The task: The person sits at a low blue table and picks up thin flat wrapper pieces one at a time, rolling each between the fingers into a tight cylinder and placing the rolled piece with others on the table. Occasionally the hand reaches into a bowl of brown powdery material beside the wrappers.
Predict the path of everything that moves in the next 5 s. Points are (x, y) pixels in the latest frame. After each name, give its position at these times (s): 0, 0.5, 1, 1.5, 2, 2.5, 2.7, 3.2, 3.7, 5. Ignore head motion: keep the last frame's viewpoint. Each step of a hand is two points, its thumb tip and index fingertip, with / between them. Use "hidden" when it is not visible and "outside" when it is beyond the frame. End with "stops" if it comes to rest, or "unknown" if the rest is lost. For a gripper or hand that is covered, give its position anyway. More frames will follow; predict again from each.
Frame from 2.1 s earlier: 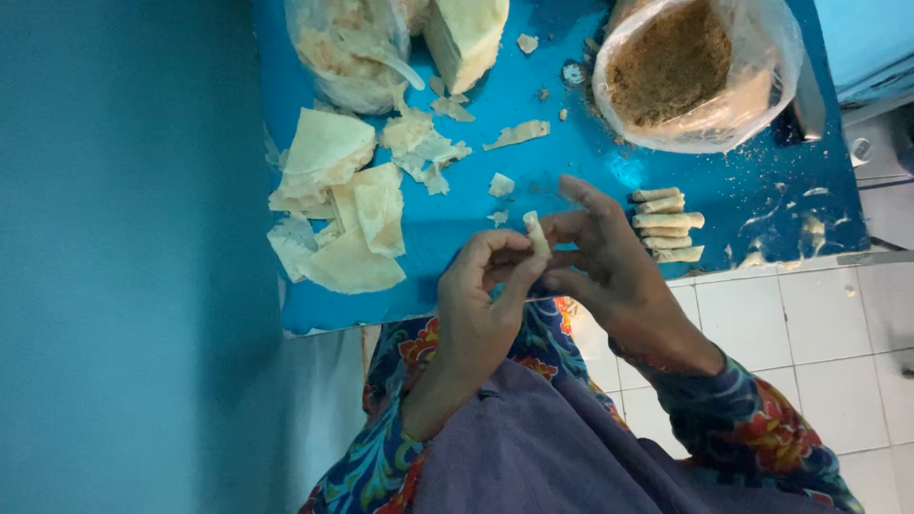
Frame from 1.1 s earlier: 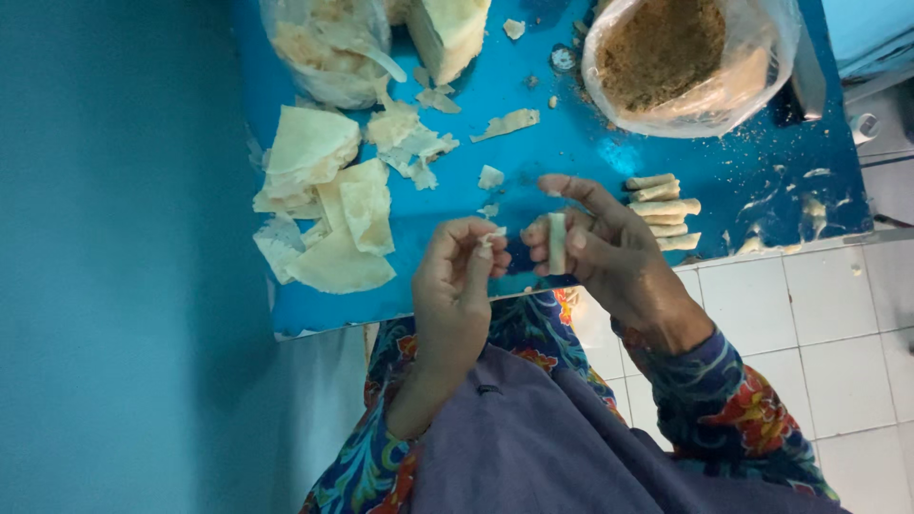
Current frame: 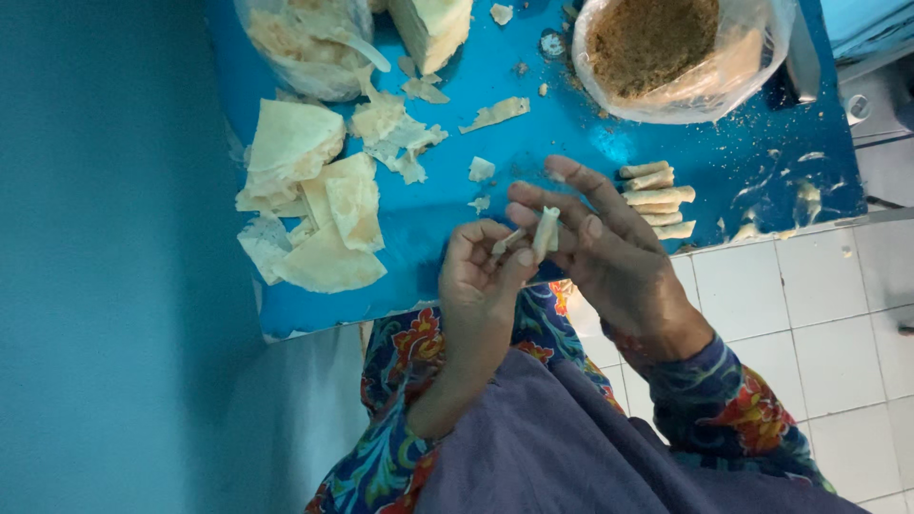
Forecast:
small rolled wrapper cylinder: (544, 234) (544, 229) (545, 227) (598, 207) (655, 187) stops
small torn wrapper scrap: (507, 241) (517, 248) (504, 255) (500, 230) (522, 257) (463, 66) stops
flat triangular wrapper piece: (353, 203) (353, 203) (353, 203) (353, 203) (353, 203) (354, 206) (352, 206) (483, 233) (522, 243) (517, 252)
left hand: (526, 253)/(511, 234) (538, 262)/(520, 242) (516, 263)/(504, 244) (477, 238)/(499, 224) (510, 271)/(506, 249) (356, 213)/(333, 209) (349, 209)/(344, 207) (464, 233)/(442, 209) (503, 299)/(502, 265) (502, 299)/(502, 269)
right hand: (576, 224)/(551, 163) (552, 236)/(576, 176) (557, 232)/(578, 170) (661, 192)/(652, 151) (538, 243)/(519, 188) (420, 193)/(386, 139) (430, 214)/(413, 139) (514, 235)/(522, 152) (734, 232)/(699, 188) (719, 247)/(672, 216)

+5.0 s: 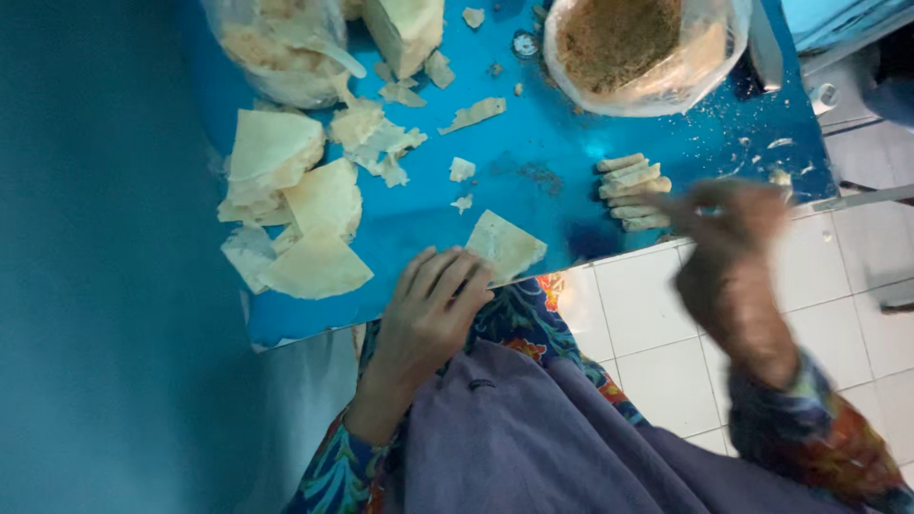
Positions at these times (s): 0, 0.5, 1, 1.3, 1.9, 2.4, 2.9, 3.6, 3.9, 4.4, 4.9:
left hand: (490, 296)/(488, 266) (488, 295)/(485, 269) (492, 294)/(489, 267) (491, 294)/(487, 267) (493, 295)/(488, 271) (486, 296)/(488, 274) (489, 294)/(490, 269) (483, 289)/(478, 272) (484, 286)/(477, 271) (470, 275)/(461, 262) (468, 278)/(451, 267)
right hand: (697, 234)/(650, 206) (531, 235)/(484, 205) (537, 253)/(474, 232) (534, 251)/(492, 213) (551, 255)/(508, 234) (629, 60)/(591, 29) (610, 28)/outside (600, 41)/outside (620, 37)/outside (607, 46)/outside (582, 138)/(587, 103)

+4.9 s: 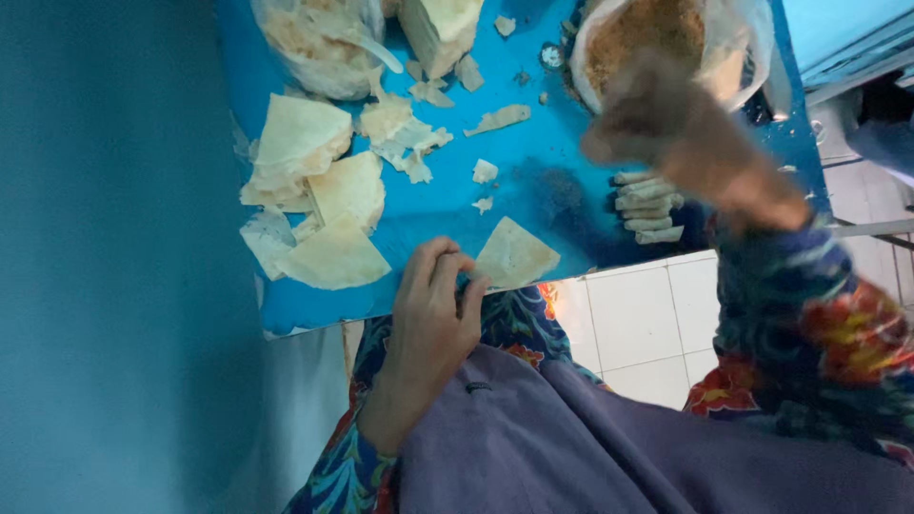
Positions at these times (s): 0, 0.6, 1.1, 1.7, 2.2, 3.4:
left hand: (483, 279)/(467, 266) (485, 276)/(469, 264) (488, 275)/(478, 268) (488, 282)/(488, 268) (494, 289)/(503, 268) (500, 295)/(508, 263)
right hand: (603, 150)/(611, 117) (545, 276)/(521, 246) (511, 272)/(493, 240) (558, 260)/(556, 214) (560, 258)/(553, 211) (552, 260)/(547, 214)

